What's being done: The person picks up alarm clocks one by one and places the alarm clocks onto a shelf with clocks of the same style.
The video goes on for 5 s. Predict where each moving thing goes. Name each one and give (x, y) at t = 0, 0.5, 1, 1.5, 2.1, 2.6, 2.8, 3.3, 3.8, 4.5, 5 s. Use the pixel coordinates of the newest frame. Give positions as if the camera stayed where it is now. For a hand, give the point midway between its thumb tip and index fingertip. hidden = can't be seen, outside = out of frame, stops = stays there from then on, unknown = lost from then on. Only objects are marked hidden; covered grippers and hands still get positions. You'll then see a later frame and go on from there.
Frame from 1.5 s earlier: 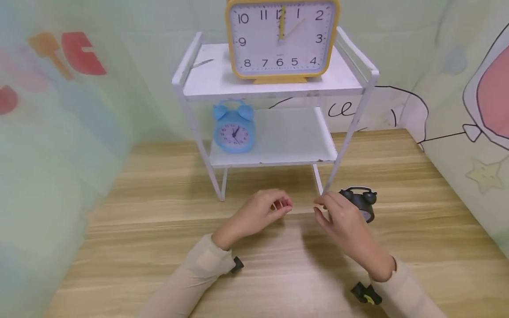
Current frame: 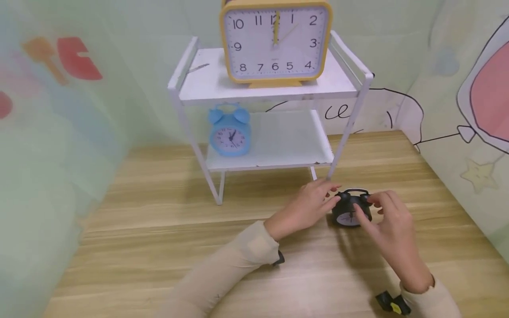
black twin-bell alarm clock: (352, 209) (352, 209) (350, 209) (350, 209) (341, 209) (328, 204) (318, 199) (301, 188) (293, 185) stops
left hand: (330, 190) (342, 188) (346, 189) (346, 189) (338, 188) (323, 180) (313, 172) (293, 158) (286, 155) stops
right hand: (351, 205) (352, 207) (353, 209) (352, 209) (355, 205) (352, 205) (349, 206) (343, 206) (323, 202) (277, 189) (273, 183)

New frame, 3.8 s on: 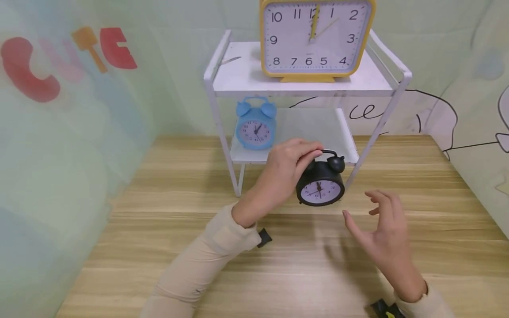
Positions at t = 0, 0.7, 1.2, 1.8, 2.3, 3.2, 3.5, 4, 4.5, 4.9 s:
black twin-bell alarm clock: (321, 181) (323, 180) (319, 179) (317, 178) (317, 175) (324, 162) (323, 156) (321, 145) (320, 133) (321, 125)
left hand: (312, 151) (313, 151) (311, 151) (309, 148) (288, 141) (208, 125) (209, 127) (213, 131) stops
right hand: (346, 201) (302, 184) (298, 179) (297, 177) (299, 173) (306, 160) (305, 155) (302, 145) (300, 133) (301, 124)

